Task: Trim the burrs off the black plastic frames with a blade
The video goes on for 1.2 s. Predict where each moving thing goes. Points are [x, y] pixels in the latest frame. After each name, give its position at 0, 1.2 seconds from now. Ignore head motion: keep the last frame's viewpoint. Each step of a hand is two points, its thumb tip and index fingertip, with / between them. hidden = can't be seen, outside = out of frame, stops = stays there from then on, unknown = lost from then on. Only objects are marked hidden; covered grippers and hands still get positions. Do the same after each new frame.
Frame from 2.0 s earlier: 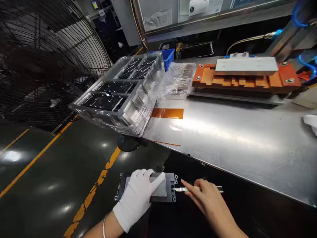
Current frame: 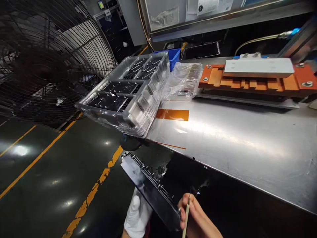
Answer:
black plastic frame: [150, 190] [159, 197]
left hand: [134, 199]/[154, 186] [155, 209]/[157, 224]
right hand: [188, 202]/[180, 206] [172, 230]/[191, 222]

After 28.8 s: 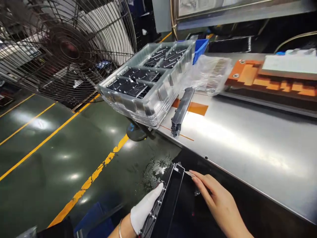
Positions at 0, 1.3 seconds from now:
black plastic frame: [165, 204] [155, 184]
left hand: [162, 181]/[168, 201] [149, 164]/[160, 171]

